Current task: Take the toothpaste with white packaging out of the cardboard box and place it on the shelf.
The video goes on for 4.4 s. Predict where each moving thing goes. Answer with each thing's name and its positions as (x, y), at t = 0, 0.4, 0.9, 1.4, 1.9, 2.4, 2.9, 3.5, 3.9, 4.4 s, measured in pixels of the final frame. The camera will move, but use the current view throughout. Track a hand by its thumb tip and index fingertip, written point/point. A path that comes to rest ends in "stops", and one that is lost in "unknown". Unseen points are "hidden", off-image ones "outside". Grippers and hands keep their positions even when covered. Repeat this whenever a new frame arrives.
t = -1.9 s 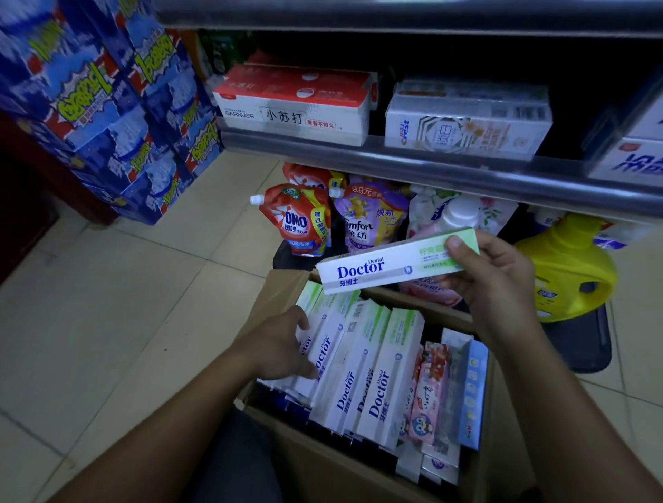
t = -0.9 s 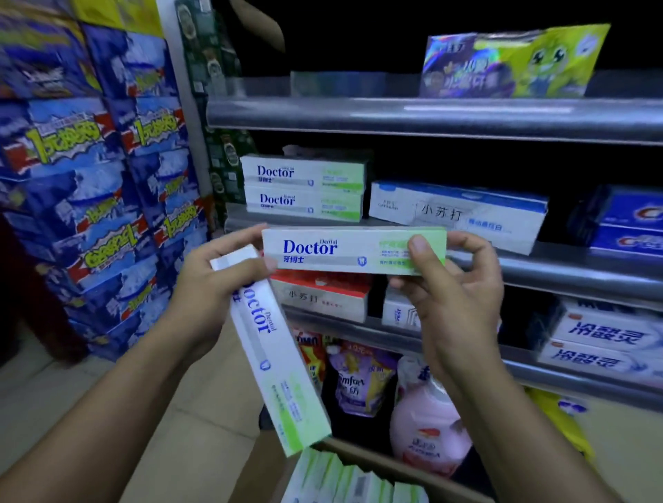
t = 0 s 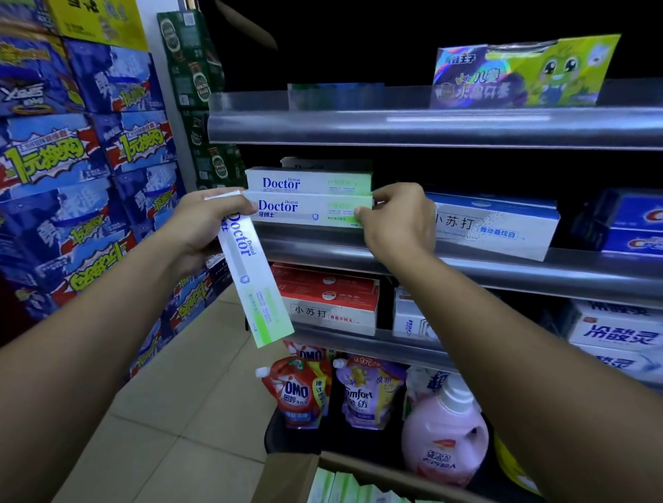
white and green Doctor toothpaste box: (252, 272) (258, 272) (280, 240) (299, 182) (307, 186) stops
white and green Doctor toothpaste box: outside outside outside outside outside outside outside outside outside (450, 480)
left hand: (254, 208)/(253, 200) (249, 211)/(238, 204) (236, 190)/(231, 206) (251, 194)/(239, 173) (264, 201)/(251, 193) (261, 213)/(237, 194) outside/(332, 492) outside outside/(344, 486) outside
right hand: (360, 206)/(369, 204) (363, 221)/(371, 207) (336, 263)/(366, 241) (353, 187)/(369, 174) (359, 205)/(366, 199) (369, 214)/(379, 214) (414, 454)/(416, 460) (418, 470)/(420, 460) (412, 471)/(411, 441) (458, 442)/(456, 444)

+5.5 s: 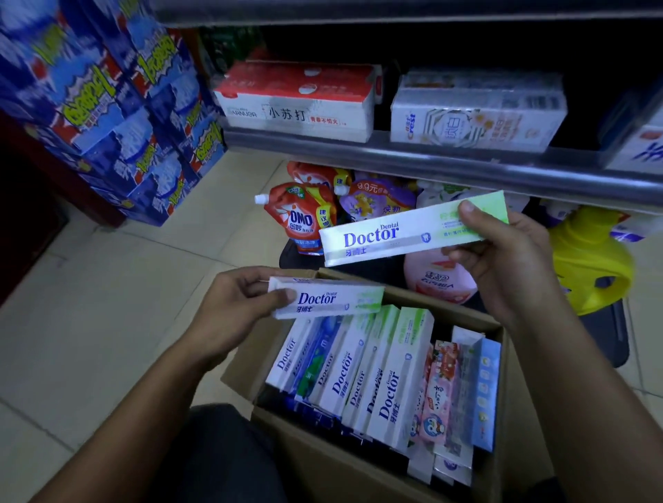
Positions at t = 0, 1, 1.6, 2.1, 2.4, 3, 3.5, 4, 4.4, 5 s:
white and green Doctor toothpaste box: (414, 228) outside outside outside stops
white and green Doctor toothpaste box: (326, 299) (178, 135) (156, 40) (168, 43) outside outside outside outside stops
white and green Doctor toothpaste box: (348, 361) (348, 361) (348, 361) (348, 361) (348, 361) (348, 361) (348, 361) (348, 361) (346, 353) (348, 338)
left hand: (291, 294)/(292, 281) outside outside outside outside outside outside (202, 22)/(173, 1) (362, 316)/(345, 309) (361, 328)/(340, 328)
right hand: (460, 208)/(453, 210) outside outside outside outside outside outside outside (401, 263)/(403, 251) (392, 307)/(397, 295)

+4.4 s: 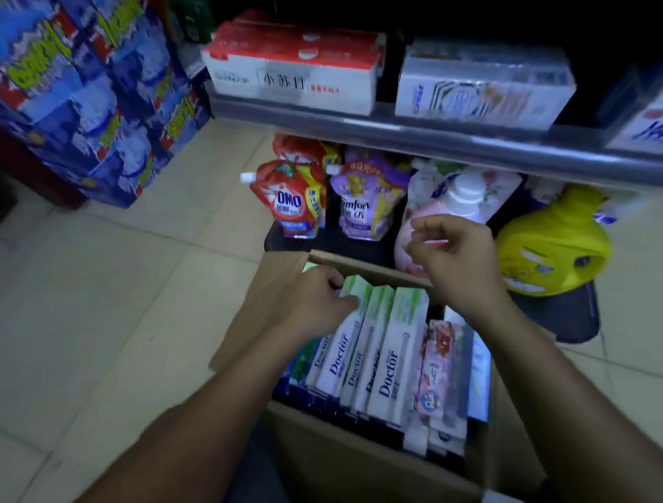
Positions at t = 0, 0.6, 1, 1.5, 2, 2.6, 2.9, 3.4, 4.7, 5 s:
white and green Doctor toothpaste box: (342, 334) (349, 319) (426, 293) (535, 241) (536, 237) (523, 236) (493, 220) (478, 19) outside outside
white and green Doctor toothpaste box: (399, 355) (399, 355) (399, 355) (399, 355) (420, 350) (431, 337) (416, 310) (328, 175) outside outside
left hand: (360, 295)/(343, 289) (358, 308)/(337, 308) (417, 302)/(420, 267) (417, 365)/(379, 345) (419, 352)/(401, 327) (441, 371)/(411, 336) (401, 321)/(385, 299) (273, 90)/(262, 79) outside outside
right hand: (405, 239)/(409, 226) (392, 285)/(396, 274) (434, 256)/(432, 236) (562, 206)/(569, 207) (562, 199)/(564, 199) (559, 198)/(559, 198) (545, 187)/(537, 188) outside/(561, 6) outside outside

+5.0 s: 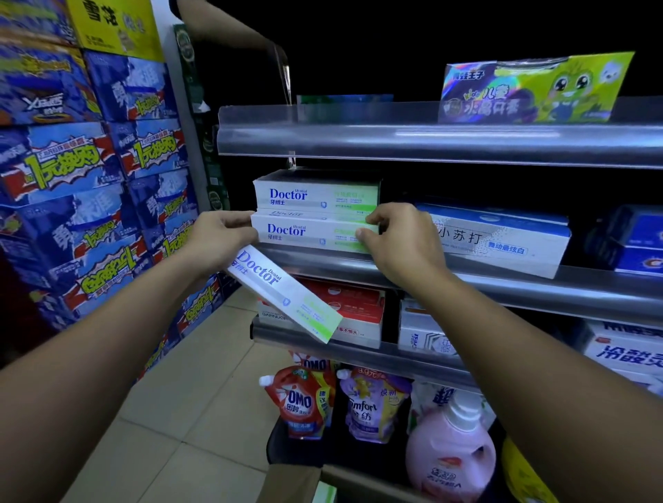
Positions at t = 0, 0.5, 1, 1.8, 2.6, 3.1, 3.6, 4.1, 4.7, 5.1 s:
white and green Doctor toothpaste box: (282, 290) (305, 265) (317, 215) (313, 197) (319, 193) stops
white and green Doctor toothpaste box: outside outside outside outside outside outside outside outside (462, 495) (453, 477)
left hand: (255, 235)/(269, 223) (245, 222)/(217, 226) (260, 215)/(256, 199) (270, 206)/(260, 202) (264, 272)/(262, 266) outside outside outside outside outside
right hand: (359, 225)/(368, 215) (351, 272)/(368, 263) (365, 220)/(389, 197) (365, 212)/(371, 188) (383, 223)/(397, 199) (457, 452)/(462, 449) (477, 466)/(482, 460) outside/(429, 454) (492, 462)/(493, 464) (496, 454)/(487, 450)

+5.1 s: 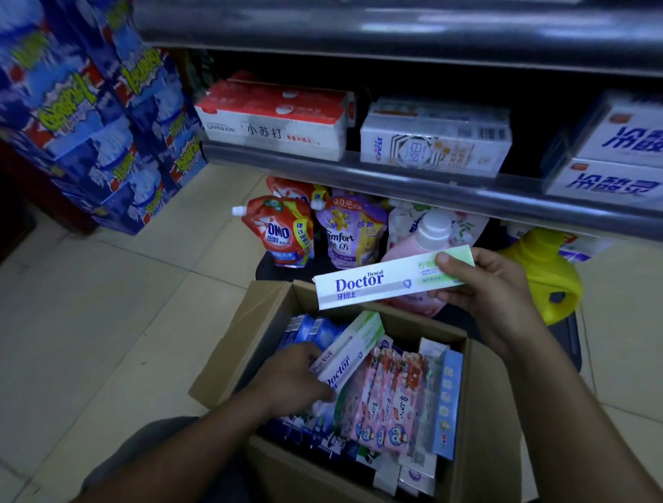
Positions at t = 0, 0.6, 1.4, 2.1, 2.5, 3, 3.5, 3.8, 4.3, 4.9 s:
white and green Doctor toothpaste box: (394, 278) (361, 136) outside outside outside outside outside outside outside hidden
white and green Doctor toothpaste box: (345, 355) (227, 251) (120, 65) (150, 85) (166, 27) outside outside outside outside hidden
left hand: (336, 397)/(325, 371) (211, 195)/(217, 128) outside outside outside outside outside outside outside (394, 359)/(384, 337)
right hand: (441, 257)/(437, 258) (432, 113)/(432, 113) outside outside (160, 65)/(211, 21) outside outside outside outside (406, 306)/(409, 294)

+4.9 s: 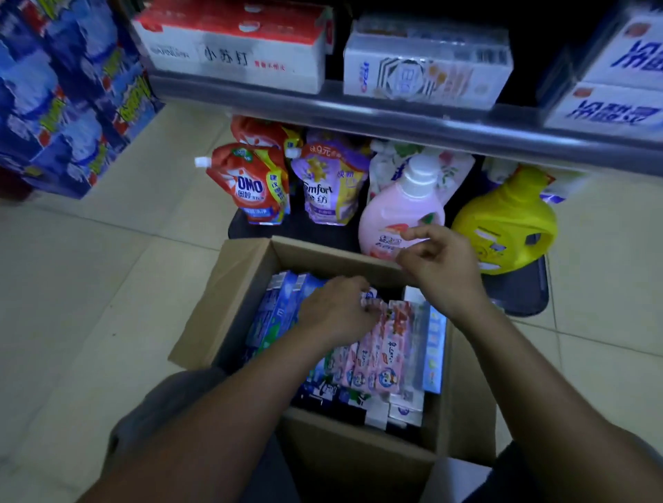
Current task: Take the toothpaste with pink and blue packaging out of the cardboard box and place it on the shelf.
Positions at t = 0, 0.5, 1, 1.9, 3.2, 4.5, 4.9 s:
pink toothpaste box with blue penguin: (393, 346) (372, 354) (430, 303) (471, 236) hidden hidden hidden
pink toothpaste box with blue penguin: hidden hidden (364, 351) (398, 292) hidden hidden hidden
left hand: (383, 307)/(371, 287) (373, 327)/(368, 308) (386, 281)/(394, 262) (411, 307)/(395, 281) unknown
right hand: (395, 252)/(399, 240) (405, 262)/(408, 254) (424, 263)/(430, 252) (494, 210)/(498, 198) unknown

